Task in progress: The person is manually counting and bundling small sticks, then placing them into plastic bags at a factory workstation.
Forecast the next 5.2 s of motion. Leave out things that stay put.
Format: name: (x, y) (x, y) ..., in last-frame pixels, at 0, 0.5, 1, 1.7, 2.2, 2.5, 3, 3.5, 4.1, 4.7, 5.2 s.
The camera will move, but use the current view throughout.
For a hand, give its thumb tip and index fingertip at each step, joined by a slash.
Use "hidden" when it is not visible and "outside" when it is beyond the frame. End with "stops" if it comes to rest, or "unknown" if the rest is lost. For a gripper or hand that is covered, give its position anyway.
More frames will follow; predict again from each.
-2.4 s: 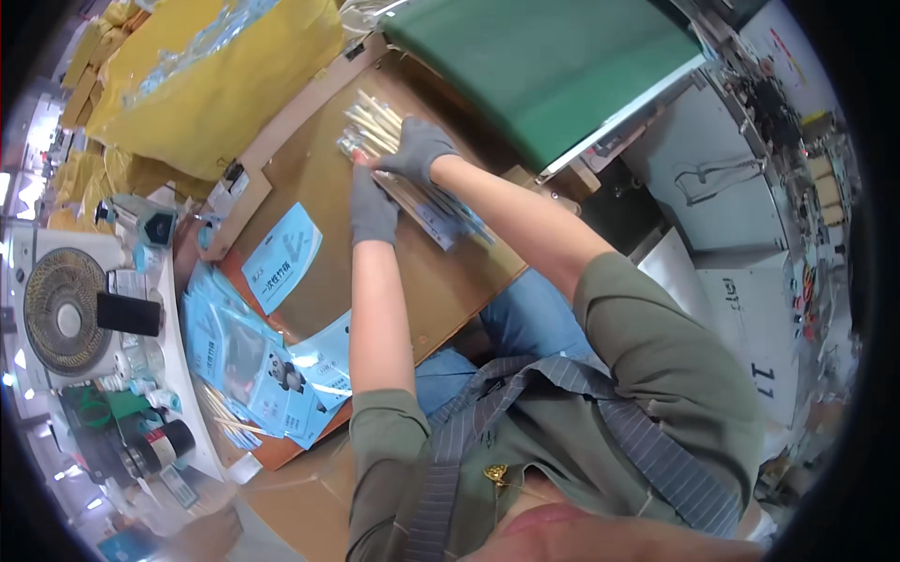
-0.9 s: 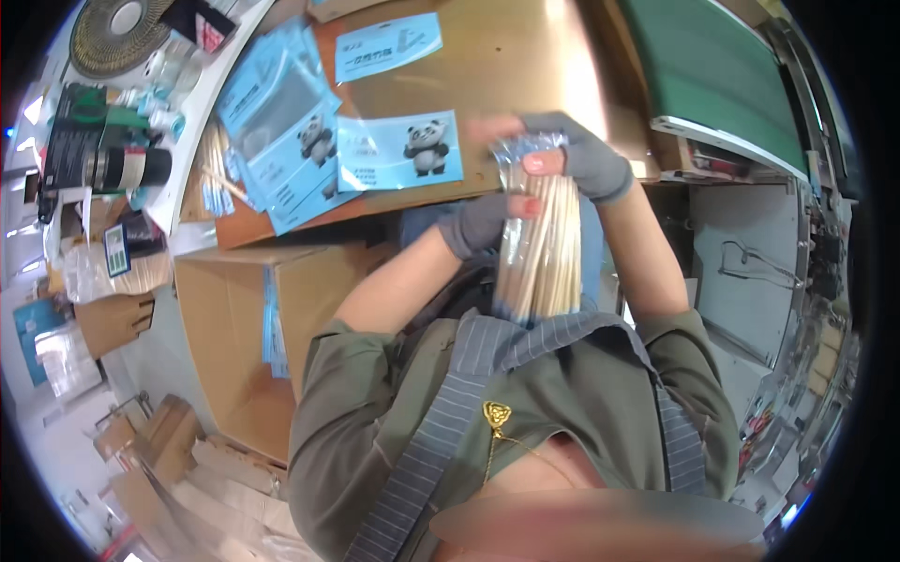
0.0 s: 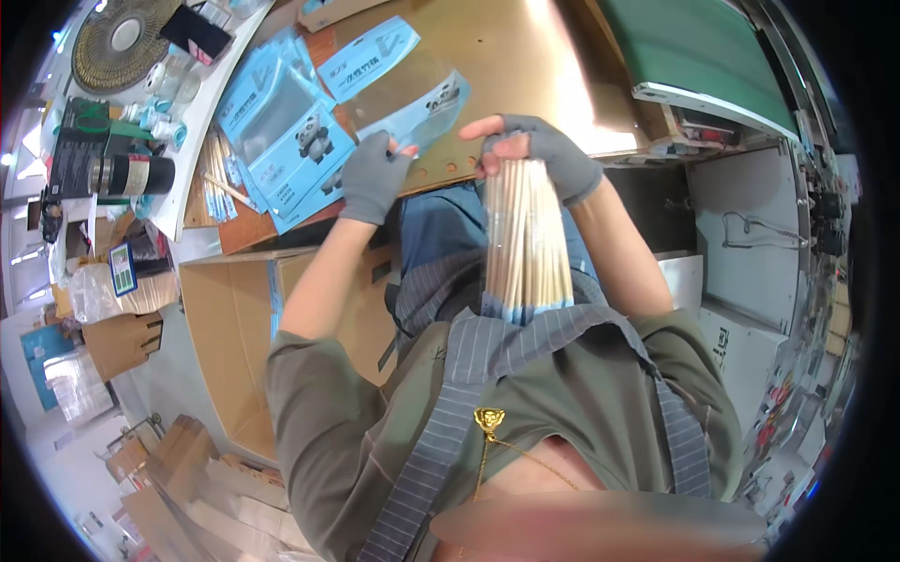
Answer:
bundle of wrapped chopsticks: (526, 232) (513, 234) (495, 238) (510, 71) (433, 123) (209, 297) hidden hidden hidden hidden hidden
blue panda plastic bag: (394, 90) (414, 105) (461, 99) (490, 52) (451, 140) (230, 314) (282, 359) hidden hidden hidden hidden
left hand: (410, 153)/(396, 158) (465, 155)/(459, 158) (483, 206)/(467, 167) (425, 13)/(426, 8) (416, 147)/(436, 110) (196, 350)/(210, 309) (255, 278)/(267, 272) (290, 162)/(289, 152) (348, 124)/(352, 116) (435, 84)/(408, 68) (469, 69)/(456, 50)
right hand: (501, 144)/(472, 142) (483, 159)/(459, 147) (470, 199)/(465, 166) (594, 1)/outside (427, 239)/(406, 232) (359, 257)/(307, 226) (441, 203)/(423, 176) (725, 105)/(743, 137) (706, 49)/(735, 82) (729, 77)/(757, 99) (705, 60)/(742, 83)

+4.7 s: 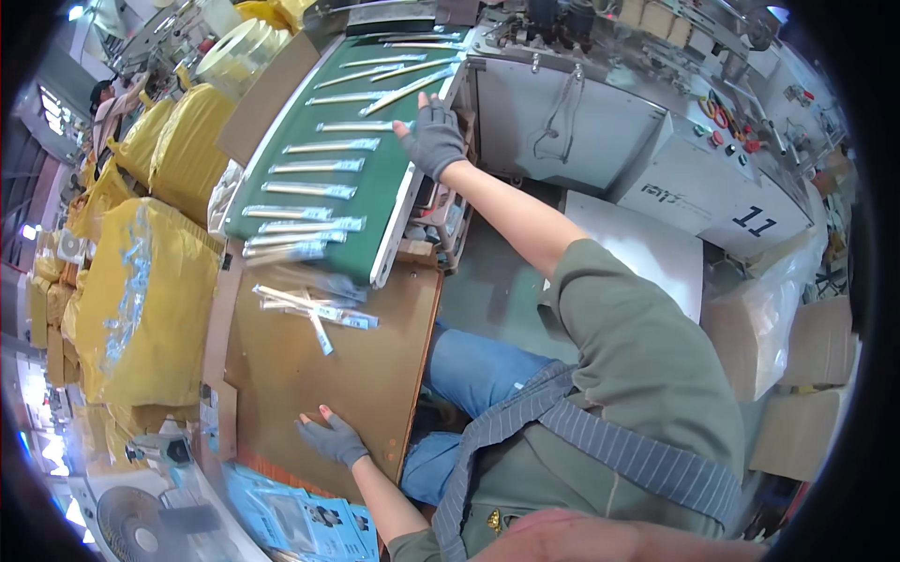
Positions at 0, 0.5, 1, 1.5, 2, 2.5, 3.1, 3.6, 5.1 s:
bundle of wrapped chopsticks: (315, 302) (315, 302) (315, 302) (315, 302) (315, 302) (315, 302) (315, 297) (293, 307) (307, 331)
left hand: (320, 410)/(299, 417) (319, 378)/(300, 375) (310, 369)/(294, 373) (310, 365)/(296, 373) (309, 365)/(297, 373) (311, 365)/(299, 373) (312, 362)/(300, 371) (309, 364)/(305, 369) (296, 360)/(267, 371)
right hand: (391, 128)/(422, 93) (369, 154)/(401, 111) (370, 154)/(404, 111) (404, 132)/(445, 119) (364, 158)/(401, 119) (360, 192)/(383, 143) (356, 286)/(360, 281) (347, 326)/(343, 319) (395, 356)/(388, 328)

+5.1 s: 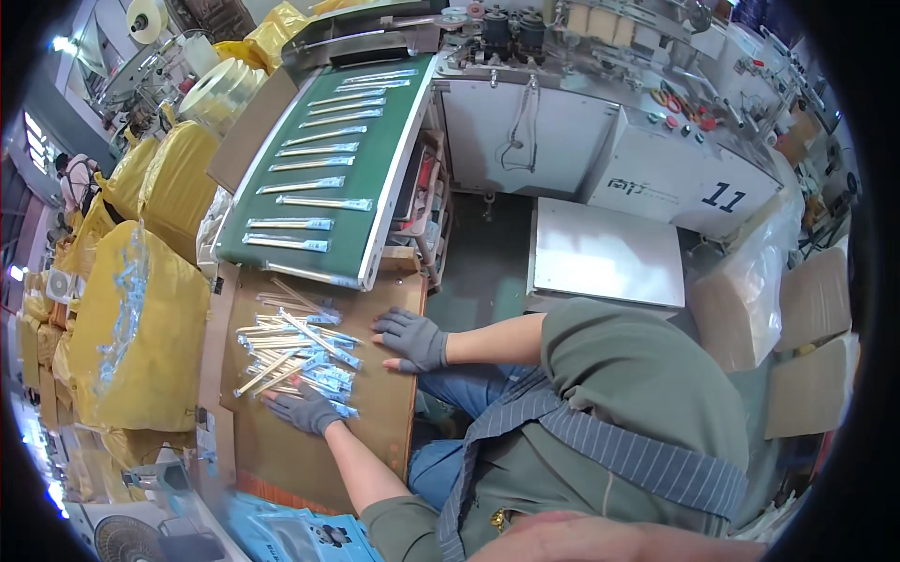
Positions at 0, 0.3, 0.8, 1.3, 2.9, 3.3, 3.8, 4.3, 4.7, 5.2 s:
bundle of wrapped chopsticks: (300, 351) (300, 351) (300, 351) (310, 353) (266, 378) (353, 424) (449, 444) (454, 446) (458, 444) (442, 453)
blue panda plastic bag: (295, 537) (295, 537) (295, 537) (295, 537) (295, 537) (295, 537) (295, 537) (297, 545) (296, 530) (329, 445)
left hand: (290, 378)/(262, 393) (296, 376)/(269, 383) (296, 379)/(283, 379) (301, 386)/(278, 391) (280, 408)/(241, 398) (365, 442)/(333, 416) (364, 550)/(349, 549) (343, 561)/outside (333, 531)/(329, 533) (376, 456)/(363, 450)
right hand: (388, 364)/(379, 337) (387, 364)/(378, 338) (389, 364)/(377, 338) (352, 135)/(363, 95) (267, 410)/(230, 370) (322, 470)/(281, 431) (360, 465)/(378, 470) (366, 470)/(384, 471) (372, 479)/(359, 485) (374, 451)/(369, 452)

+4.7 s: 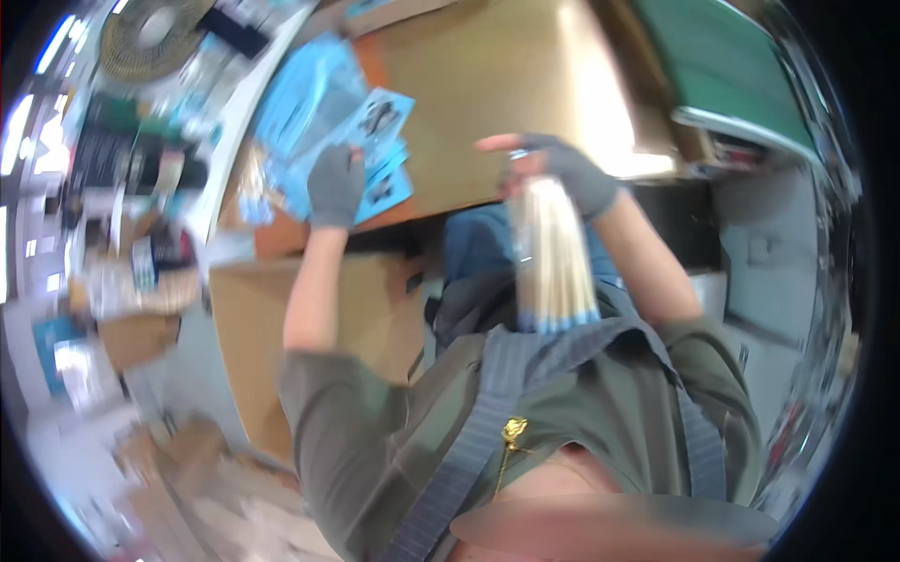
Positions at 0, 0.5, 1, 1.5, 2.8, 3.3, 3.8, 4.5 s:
bundle of wrapped chopsticks: (551, 250) (520, 242) (569, 265) (591, 79) hidden hidden hidden hidden
blue panda plastic bag: (337, 119) (487, 112) (538, 192) (561, 68) (296, 337) hidden hidden hidden
left hand: (361, 157)/(354, 154) (509, 166)/(505, 149) (521, 263)/(523, 252) (477, 60)/(454, 59) (312, 295)/(312, 288) (308, 167)/(310, 156) (475, 94)/(442, 75) (471, 96)/(442, 77)
right hand: (517, 166)/(482, 156) (506, 163)/(494, 158) (583, 247)/(572, 249) (637, 21)/(626, 21) (497, 167)/(472, 121) (528, 181)/(546, 139) (522, 187)/(536, 144) (521, 187)/(534, 143)

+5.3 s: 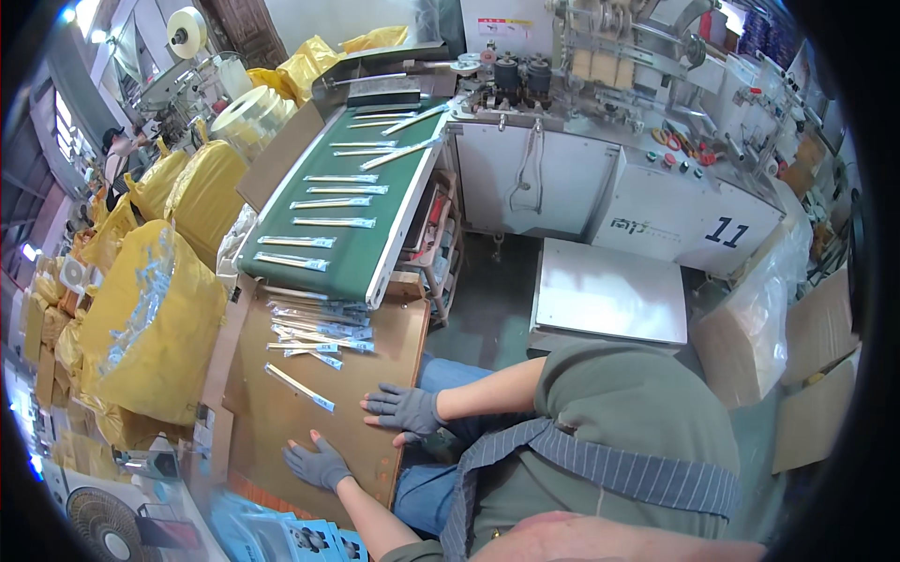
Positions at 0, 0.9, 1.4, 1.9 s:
single wrapped chopstick pair: (398, 155) (372, 203) (330, 244) (330, 244)
single wrapped chopstick pair: (418, 119) (418, 119) (380, 177) (288, 267)
right hand: (397, 444)/(367, 416) (400, 203)/(414, 176) (388, 174)/(415, 151) (354, 201)/(375, 169)

